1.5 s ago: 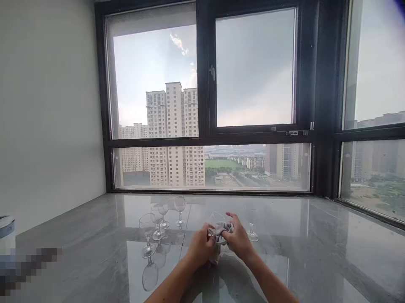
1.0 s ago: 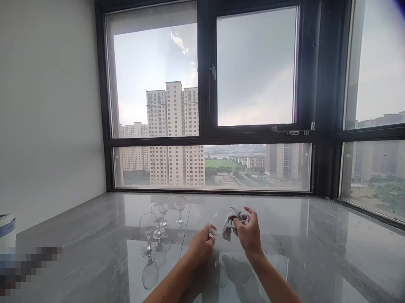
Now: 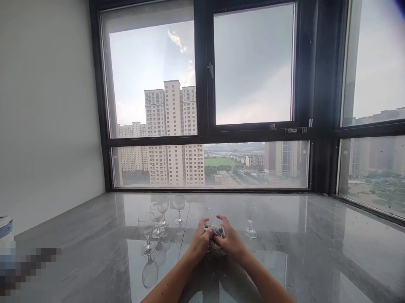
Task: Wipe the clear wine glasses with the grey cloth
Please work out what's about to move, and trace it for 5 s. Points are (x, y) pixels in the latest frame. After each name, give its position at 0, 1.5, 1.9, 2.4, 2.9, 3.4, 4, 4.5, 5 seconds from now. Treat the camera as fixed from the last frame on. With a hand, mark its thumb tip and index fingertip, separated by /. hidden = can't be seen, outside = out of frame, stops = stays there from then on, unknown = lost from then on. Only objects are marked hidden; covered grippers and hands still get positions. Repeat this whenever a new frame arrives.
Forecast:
grey cloth: (218, 233) (211, 225) (213, 230) (214, 231) (214, 231) (217, 233) (213, 246) (213, 243) (214, 239)
clear wine glass: (212, 229) (226, 225) (236, 220) (254, 224) (256, 224) (257, 230) stops
clear wine glass: (147, 231) (147, 231) (147, 231) (147, 231) (147, 231) (147, 231) (147, 231) (147, 231) (168, 223)
left hand: (212, 226)/(209, 220) (204, 226)/(205, 227) (205, 229)/(206, 232) (206, 230)/(207, 233) (207, 230)/(207, 234) (211, 233)/(212, 236) (194, 215)/(197, 210) (162, 208)/(153, 198) (173, 215)/(171, 200)
right hand: (216, 236)/(215, 218) (222, 217)/(236, 205) (231, 214)/(245, 203) (247, 215)/(264, 207) (248, 217)/(266, 210) (230, 220)/(233, 202) (225, 247)/(215, 222) unknown

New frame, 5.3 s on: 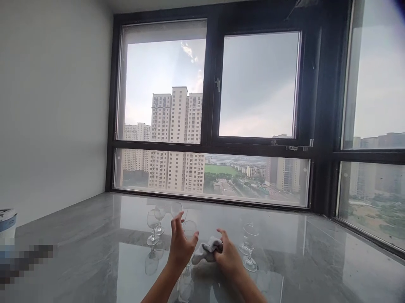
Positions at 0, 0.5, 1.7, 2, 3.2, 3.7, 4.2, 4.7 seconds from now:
grey cloth: (208, 250) (216, 240) (201, 257) (202, 272) (209, 261) (210, 261) (201, 262) (192, 261)
clear wine glass: (188, 238) (201, 246) (178, 221) (193, 229) (248, 243) (256, 253) (262, 272) (262, 272)
left hand: (194, 231)/(186, 214) (208, 238)/(201, 227) (175, 220)/(176, 216) (192, 224)/(192, 218) (195, 255)/(204, 252) (197, 256)/(205, 252) (178, 227)/(172, 216) (163, 228)/(155, 222)
right hand: (218, 252)/(216, 231) (216, 238)/(221, 223) (205, 262)/(205, 236) (204, 246)/(210, 226) (244, 237)/(252, 223) (250, 240)/(263, 227) (226, 246)/(228, 232) (206, 280)/(204, 241)

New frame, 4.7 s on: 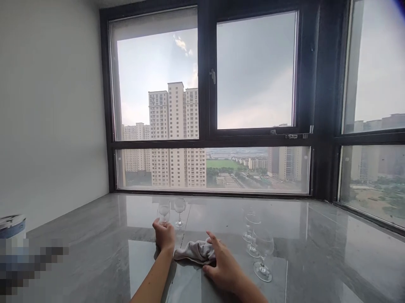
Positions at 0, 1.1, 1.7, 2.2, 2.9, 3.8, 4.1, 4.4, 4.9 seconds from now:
grey cloth: (197, 252) (225, 226) (216, 239) (223, 233) (217, 241) (220, 268) stops
clear wine glass: (162, 225) (213, 230) (207, 228) (213, 239) (203, 220) (223, 230) (224, 229) (226, 231) (224, 226)
left hand: (167, 224)/(159, 218) (206, 237)/(210, 227) (209, 227)/(209, 236) (211, 244)/(213, 246) (205, 221)/(206, 228) (220, 237)/(223, 239) (220, 252)/(222, 240) (216, 252)/(218, 244) (217, 255)/(222, 253)
right hand: (211, 268)/(207, 232) (227, 238)/(230, 221) (218, 246)/(218, 222) (226, 231)/(232, 216) (221, 244)/(221, 222) (219, 233)/(231, 216) (220, 232)/(232, 216) (222, 230)/(235, 218) (221, 233)/(232, 221)

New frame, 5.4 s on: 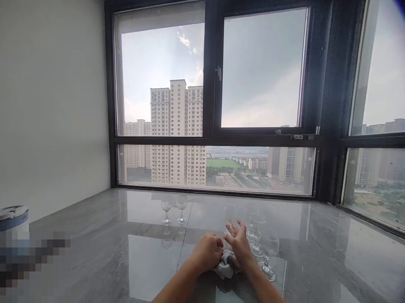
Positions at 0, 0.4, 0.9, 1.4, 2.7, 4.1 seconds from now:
grey cloth: (226, 264) (213, 260) (211, 257) (214, 246) (220, 234) (228, 233)
clear wine glass: (182, 207) (182, 207) (182, 206) (185, 212) (219, 260) (216, 234)
left hand: (221, 251)/(225, 251) (194, 219)/(198, 222) (187, 227)/(186, 213) (189, 218)/(186, 217) (200, 257)/(207, 260) (199, 238)/(203, 240)
right hand: (226, 234)/(236, 220) (226, 239)/(234, 221) (220, 278)/(210, 241) (228, 260)/(216, 234) (226, 242)/(222, 224) (229, 233)/(235, 213)

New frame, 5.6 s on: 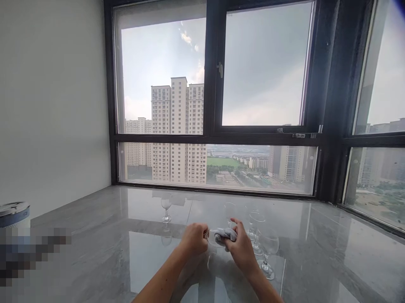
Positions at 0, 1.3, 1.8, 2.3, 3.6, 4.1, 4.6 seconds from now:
grey cloth: (225, 236) (209, 266) (206, 253) (209, 248) (210, 254) (212, 251) (215, 235)
clear wine glass: (166, 207) (166, 207) (166, 207) (166, 207) (182, 209) (199, 215) (205, 227)
left hand: (202, 240)/(206, 240) (224, 240)/(220, 237) (223, 236)/(223, 238) (199, 224)/(196, 229) (185, 216)/(189, 218) (198, 224)/(203, 229) (194, 231)/(196, 235)
right hand: (226, 237)/(229, 220) (212, 276)/(224, 239) (208, 261)/(212, 227) (210, 255)/(215, 224) (216, 256)/(211, 225) (218, 251)/(214, 224) (220, 241)/(220, 220)

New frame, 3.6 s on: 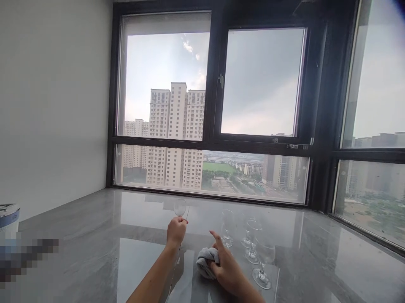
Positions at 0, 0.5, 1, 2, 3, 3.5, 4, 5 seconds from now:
grey cloth: (208, 262) (210, 258) (214, 242) (202, 241) (145, 255) (150, 255) stops
clear wine glass: (180, 215) (197, 221) (202, 234) (194, 244) (165, 201) (241, 271) (204, 196) (156, 212)
left hand: (183, 222)/(187, 224) (196, 231)/(201, 236) (191, 237)/(194, 241) (194, 240)/(188, 250) (183, 211)/(187, 210) (245, 277)/(254, 287) (208, 207)/(212, 208) (152, 223)/(149, 230)
right hand: (214, 264)/(210, 232) (216, 258)/(212, 230) (218, 248)/(218, 226) (211, 246)/(208, 229) (164, 261)/(162, 244) (163, 268)/(161, 244) (163, 267)/(159, 247) (167, 267)/(159, 250)

